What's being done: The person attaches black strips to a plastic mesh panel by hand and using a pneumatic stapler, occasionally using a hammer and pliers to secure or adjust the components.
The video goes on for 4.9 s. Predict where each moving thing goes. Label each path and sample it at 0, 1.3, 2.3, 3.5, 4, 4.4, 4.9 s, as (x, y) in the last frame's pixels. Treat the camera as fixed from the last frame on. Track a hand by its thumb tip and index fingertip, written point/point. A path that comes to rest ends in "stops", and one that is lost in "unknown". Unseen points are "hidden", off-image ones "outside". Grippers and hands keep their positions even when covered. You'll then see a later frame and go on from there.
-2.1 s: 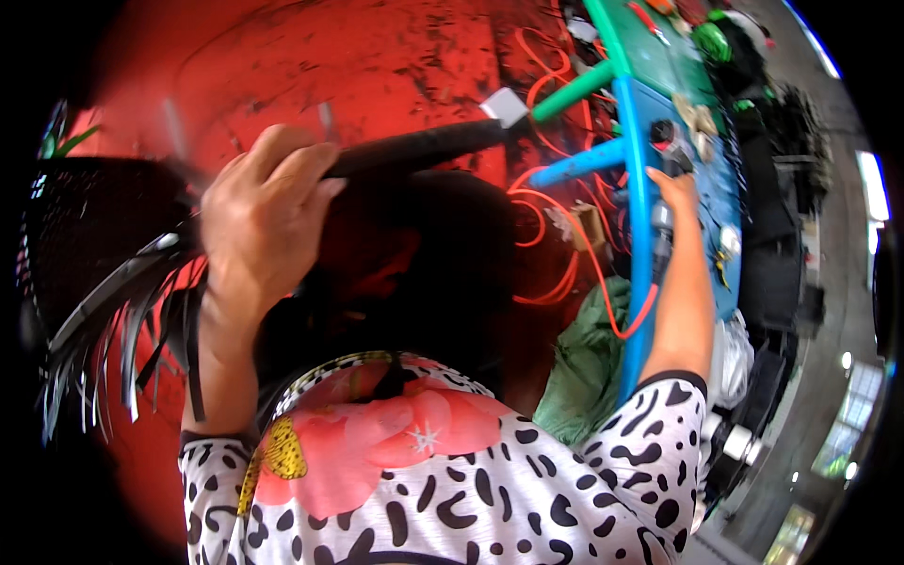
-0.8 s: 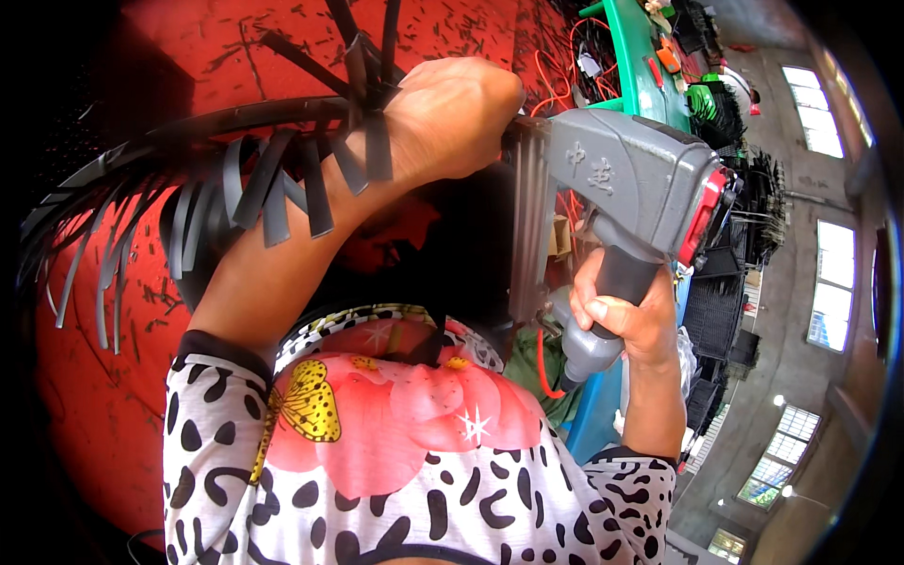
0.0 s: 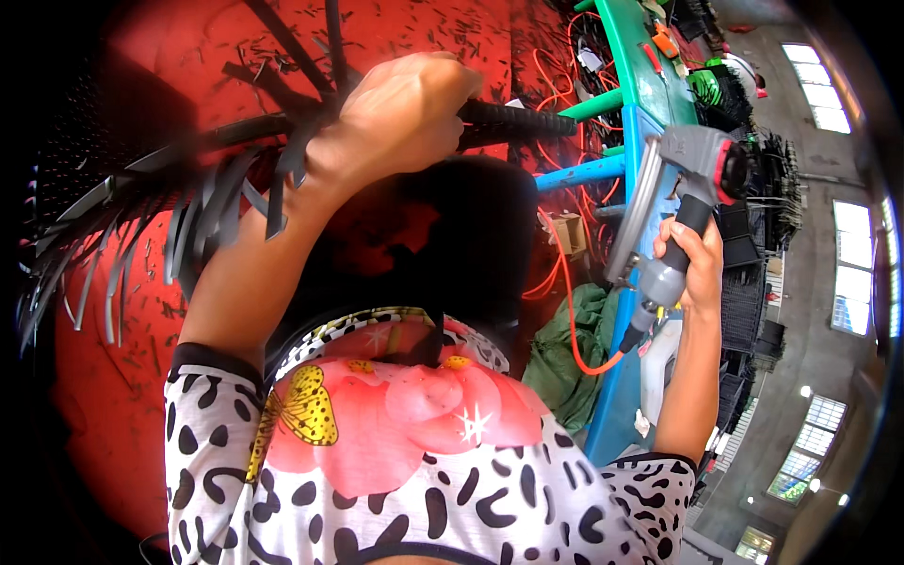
black woven mesh panel with loose strips: (275, 141) (275, 116) (277, 126) (373, 146) (346, 113) (344, 116) (288, 123)
gray pneumatic stapler: (678, 212) (657, 207) stops
wooden-handled hammer: hidden (657, 282) (672, 186) (732, 237) (685, 277) (661, 289) (661, 289)
yellow-handled pliers: (675, 300) (675, 300) (675, 300) (675, 300) (675, 300) (675, 300) (699, 232)
black plastic strip: hidden (460, 43) (469, 51) hidden (429, 24) (411, 20) (488, 47)
left hand: (445, 115)/(461, 89) (436, 94)/(456, 54) (451, 97)/(465, 25) (467, 80)/(486, 12) (420, 54)/outside (406, 52)/outside (483, 55)/(475, 56)
right hand: (674, 221)/(674, 210) (654, 272)/(660, 270) (658, 232)/(668, 199) (655, 261)/(665, 230) (650, 288)/(661, 282) (652, 296)/(681, 287) (699, 230)/(700, 215)

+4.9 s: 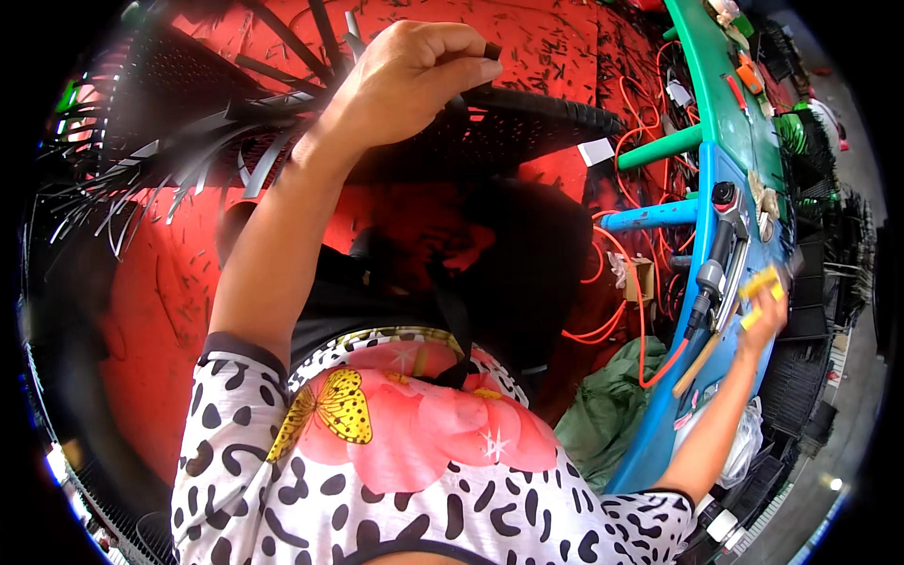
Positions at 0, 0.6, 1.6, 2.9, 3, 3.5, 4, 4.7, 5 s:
black woven mesh panel with loose strips: (304, 134) (303, 139) (276, 155) (306, 172) (304, 170) (316, 169) (321, 147) stops
yellow-handled pliers: (763, 290) (555, 138) hidden (701, 372) stops
black plastic strip: (490, 56) (498, 77) hidden (576, 117) (572, 127) (508, 94) (492, 82) (499, 94) (496, 101)
left hand: (483, 65)/(480, 68) (488, 86)/(476, 88) (441, 79)/(486, 49) (486, 167)/(470, 151) (488, 167)/(471, 151) (477, 157)/(476, 135) (475, 126)/(503, 104) (466, 130)/(502, 108) (465, 136)/(503, 114)
right hand: (762, 287)/(767, 270) (566, 154)/(571, 103) (625, 220)/(644, 186) (562, 139)/(557, 167) (564, 151)/(559, 177) (494, 43)/(510, 65) (480, 57)/(487, 55) (499, 87)/(482, 89) (485, 106)/(475, 96)

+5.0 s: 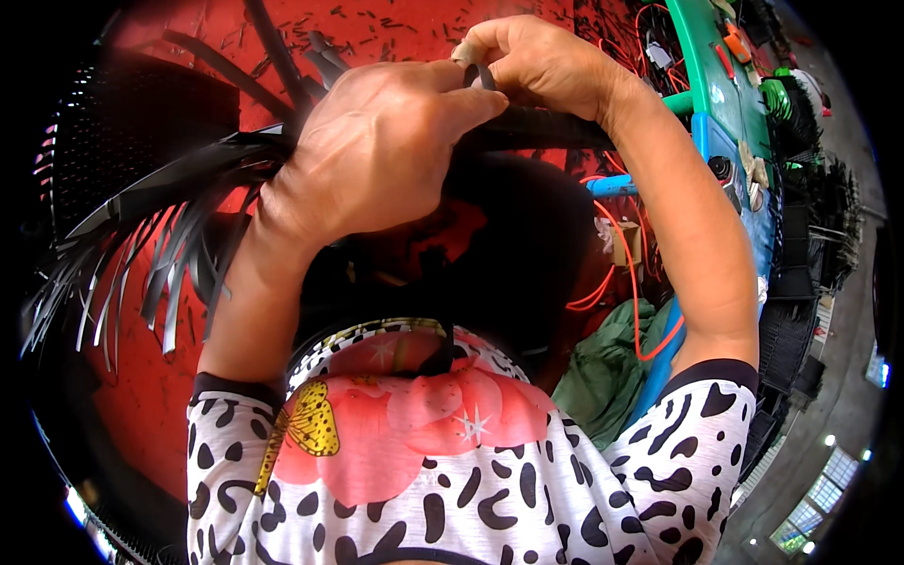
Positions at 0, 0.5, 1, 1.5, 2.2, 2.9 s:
black woven mesh panel with loose strips: (275, 148) (272, 163) (270, 169) (244, 162) (244, 164) (272, 164)
black plastic strip: (482, 76) (486, 95) (489, 110) (480, 129) (542, 130) (473, 76)
left hand: (448, 119)/(493, 93) (440, 139)/(496, 112) (441, 149)/(494, 120) (439, 123)/(467, 103) (443, 128)/(470, 98) (465, 137)/(460, 95)
right hand: (468, 81)/(455, 70) (492, 107)/(471, 99) (490, 119)/(454, 111) (459, 149)/(485, 114) (494, 132)/(525, 132) (458, 58)/(467, 60)

